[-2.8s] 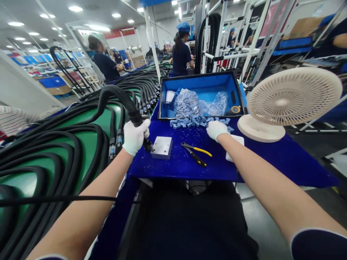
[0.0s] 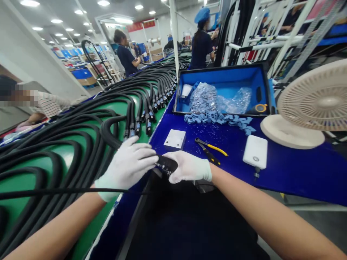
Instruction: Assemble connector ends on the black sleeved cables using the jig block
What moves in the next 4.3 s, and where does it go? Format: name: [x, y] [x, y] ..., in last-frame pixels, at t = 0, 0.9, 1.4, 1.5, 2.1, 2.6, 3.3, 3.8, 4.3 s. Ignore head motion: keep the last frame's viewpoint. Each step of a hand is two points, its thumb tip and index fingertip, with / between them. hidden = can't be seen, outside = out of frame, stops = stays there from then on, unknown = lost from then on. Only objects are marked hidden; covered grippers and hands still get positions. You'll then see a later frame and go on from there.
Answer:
black hose with connector end: [162, 163] [168, 155] [170, 158] [170, 158] [175, 154] [174, 149] [194, 151] [178, 144] [147, 112]
yellow-handled cutting pliers: [209, 149] [185, 146] [186, 148] [186, 148] [192, 148] [199, 143] [240, 150] stops
left hand: [150, 166]/[151, 158] [171, 141]/[171, 138] [173, 144]/[175, 140] [174, 144]/[175, 139] [186, 135]/[184, 128] [182, 130]/[178, 122] [192, 155]/[198, 153] [186, 152]/[184, 151] [164, 112]/[161, 113]
right hand: [172, 182]/[164, 171] [191, 162]/[175, 152] [189, 159]/[179, 156] [189, 159]/[180, 158] [187, 159]/[184, 156] [203, 155]/[196, 152] [193, 164]/[193, 147] [197, 156]/[200, 145] [208, 118]/[210, 115]

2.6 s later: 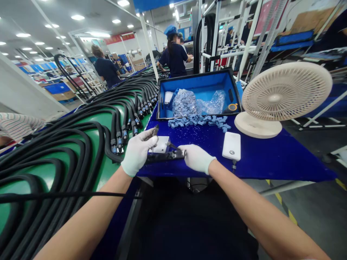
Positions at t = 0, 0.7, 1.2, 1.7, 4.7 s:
black hose with connector end: [155, 157] [173, 156] [158, 151] [124, 125] hidden
yellow-handled cutting pliers: [176, 148] [198, 150] stops
left hand: [159, 138]/[158, 131] [172, 160]/[177, 157] [167, 158]/[165, 157] [142, 123]/[140, 124] [100, 136]/[90, 123]
right hand: [185, 158]/[179, 157] [172, 168]/[172, 153] [176, 160]/[178, 150] [188, 123]/[190, 120] [132, 175]/[126, 161]

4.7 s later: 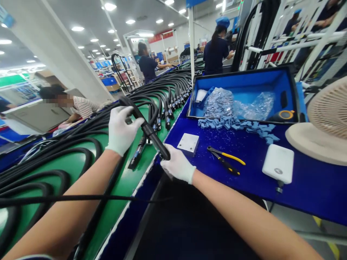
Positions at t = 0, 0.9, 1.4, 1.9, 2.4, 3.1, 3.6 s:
black hose with connector end: [147, 130] [181, 158] [184, 156] [187, 154] [191, 152] [198, 151] [201, 158]
yellow-handled cutting pliers: [224, 159] [217, 152] [195, 148] [195, 150] [194, 147] [222, 159] [222, 159]
left hand: [144, 122]/[138, 109] [180, 146]/[182, 144] [185, 145]/[186, 142] [192, 139]/[195, 135] [195, 137]/[195, 133] [195, 155]/[201, 148] [196, 160]/[204, 158]
right hand: [164, 163]/[159, 149] [219, 160]/[220, 161] [205, 166]/[192, 160] [202, 163]/[198, 160] [201, 158]/[200, 160] [200, 160]/[203, 137] [198, 170]/[196, 142]

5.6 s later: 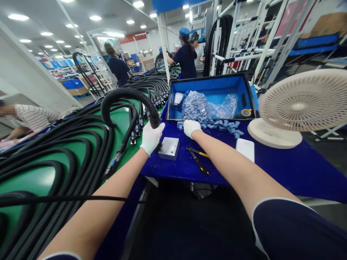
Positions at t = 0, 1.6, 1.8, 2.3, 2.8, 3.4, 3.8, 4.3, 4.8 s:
black hose with connector end: [154, 118] [96, 176] [85, 207] [94, 188] [94, 188] [94, 188] [94, 188] [94, 188] hidden
black hose with connector end: hidden hidden hidden hidden [99, 171] [151, 173] [153, 170] [157, 175] [160, 168]
yellow-handled cutting pliers: [198, 157] [198, 157] [198, 157] [198, 157] [198, 157] [191, 153] [168, 155] [172, 162] [174, 160]
left hand: [164, 124]/[161, 122] [104, 165]/[114, 170] [97, 195]/[102, 199] unknown
right hand: [186, 128]/[186, 127] [163, 146]/[163, 147] [163, 146]/[164, 146] [160, 151]/[158, 147] [130, 200]/[123, 185] [198, 163]/[199, 161] [176, 171]/[166, 167] [174, 173]/[171, 168] [177, 168]/[175, 165]

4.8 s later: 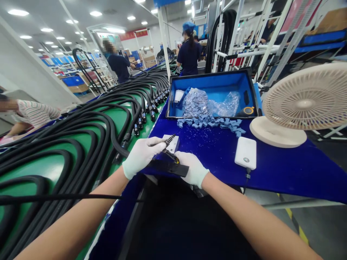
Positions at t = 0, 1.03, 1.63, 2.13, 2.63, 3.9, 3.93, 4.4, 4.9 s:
black hose with connector end: [158, 165] [183, 156] [162, 156] [142, 109] [153, 115] [123, 148] [116, 149] [115, 171] hidden
yellow-handled cutting pliers: [173, 158] [200, 159] stops
left hand: [166, 144]/[169, 142] [176, 160]/[183, 161] unknown
right hand: [176, 166]/[174, 163] [183, 170]/[181, 151] [178, 167]/[178, 154] [193, 127]/[195, 124] [174, 133]/[172, 130] [160, 142]/[162, 142] [160, 142]/[162, 142] [160, 145]/[159, 145] [139, 188]/[135, 178]

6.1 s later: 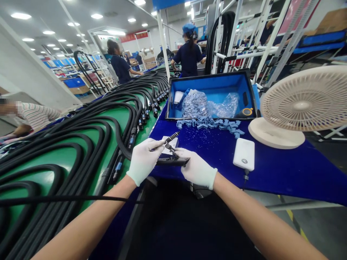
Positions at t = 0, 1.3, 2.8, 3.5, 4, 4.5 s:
black hose with connector end: [162, 161] [168, 156] [186, 162] [156, 164] [138, 114] hidden
yellow-handled cutting pliers: [173, 152] [191, 148] [201, 155] stops
left hand: [164, 145]/[167, 142] [172, 138]/[174, 134] [180, 165]/[186, 163] unknown
right hand: [183, 165]/[165, 156] [186, 164]/[187, 150] [186, 173]/[186, 158] [176, 175]/[176, 161] [200, 131]/[200, 128] [180, 137]/[181, 137]

